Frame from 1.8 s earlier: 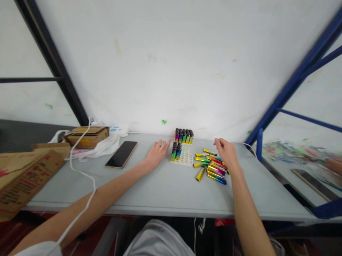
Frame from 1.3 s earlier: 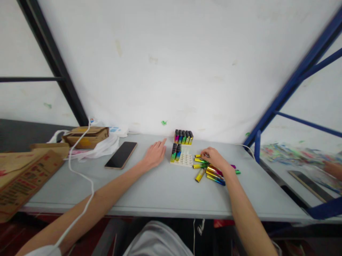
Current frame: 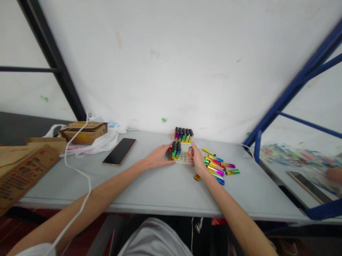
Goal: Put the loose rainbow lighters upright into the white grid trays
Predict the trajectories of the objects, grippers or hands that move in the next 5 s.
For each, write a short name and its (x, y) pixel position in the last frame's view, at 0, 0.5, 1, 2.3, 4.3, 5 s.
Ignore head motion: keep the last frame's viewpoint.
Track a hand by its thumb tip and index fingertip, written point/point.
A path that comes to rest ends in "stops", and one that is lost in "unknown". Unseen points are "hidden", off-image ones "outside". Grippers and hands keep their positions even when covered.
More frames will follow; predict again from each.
silver and gold lighter: (192, 151) (190, 151) (190, 150) (178, 155) stops
gold lighter: (209, 152) (209, 152) (209, 152) (209, 152) hidden (183, 152)
right hand: (191, 141)/(191, 154) (190, 142)/(188, 155) (192, 142)/(186, 151) (178, 156)/(182, 159) unknown

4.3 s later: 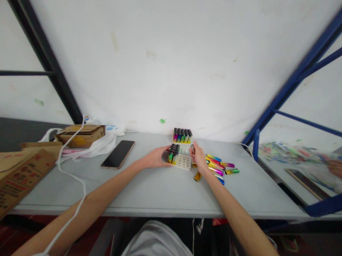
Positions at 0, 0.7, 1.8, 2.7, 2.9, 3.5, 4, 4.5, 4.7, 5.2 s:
blue and gold lighter: (214, 158) (214, 158) (213, 151) (195, 147) (194, 151) (192, 150) (186, 152) (182, 153) stops

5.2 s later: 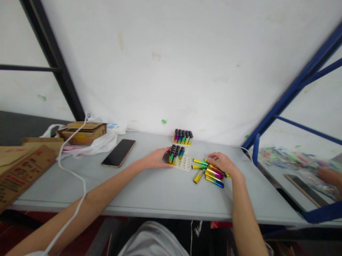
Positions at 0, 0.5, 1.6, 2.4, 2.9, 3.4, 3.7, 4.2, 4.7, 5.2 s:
red and gold lighter: (213, 161) (212, 152) (197, 154) (184, 156) (181, 156) stops
pink and gold lighter: hidden hidden hidden hidden hidden (218, 170) (218, 170) (218, 170) (219, 168) (204, 146)
left hand: (174, 167)/(175, 150) (174, 167)/(175, 151) (174, 167)/(176, 151) (174, 167)/(176, 150) (173, 160)/(175, 142) (167, 142)/(170, 137) (170, 146)/(173, 141) (174, 165)/(174, 142) stops
right hand: (207, 159)/(208, 159) (208, 149)/(210, 151) (191, 151)/(194, 160) (181, 156)/(185, 161) (187, 152)/(186, 154) (151, 159)/(147, 159) (190, 154)/(186, 151) (220, 165)/(220, 168) (213, 168)/(213, 169) (203, 136)/(201, 145)

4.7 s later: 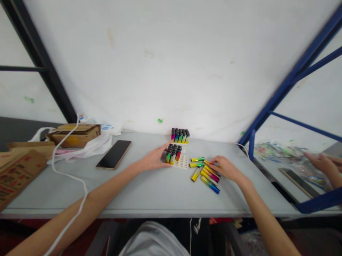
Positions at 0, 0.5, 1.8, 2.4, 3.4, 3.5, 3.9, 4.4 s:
pink and gold lighter: (215, 166) (200, 144) (188, 152) (179, 157) (176, 152) stops
green and gold lighter: (198, 159) (198, 159) hidden hidden (196, 160) (195, 157) (202, 141) (188, 144)
right hand: (210, 165)/(211, 166) (199, 134)/(197, 144) (186, 145)/(183, 146) (177, 156)/(181, 159) (199, 161)/(197, 159) (199, 159)/(198, 158) (204, 133)/(201, 140) (187, 139)/(186, 148)

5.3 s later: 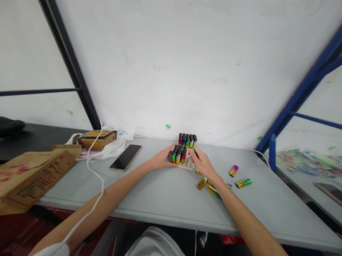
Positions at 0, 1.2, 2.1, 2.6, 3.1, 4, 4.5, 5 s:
green and gold lighter: (194, 152) (185, 159) (183, 159) stops
green and gold lighter: (204, 171) (204, 171) (204, 171) (204, 171) (205, 158) hidden hidden (192, 153)
right hand: (189, 149)/(191, 157) (181, 158)/(186, 164) (181, 158)/(188, 164) (209, 170)/(206, 169) (206, 159)/(208, 159) unknown

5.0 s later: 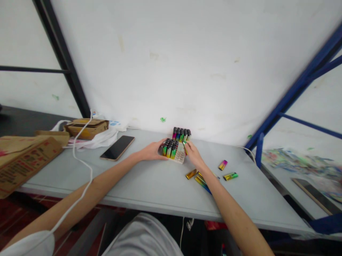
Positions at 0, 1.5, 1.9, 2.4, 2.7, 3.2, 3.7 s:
gold lighter: hidden (211, 170) (208, 152) (195, 141) (191, 144) (187, 148) (184, 152)
right hand: (185, 143)/(182, 144) (211, 170)/(209, 171) (208, 152)/(207, 152) (197, 133)/(195, 138) (187, 138)/(191, 147) (183, 145)/(188, 153) (183, 144)/(186, 152)

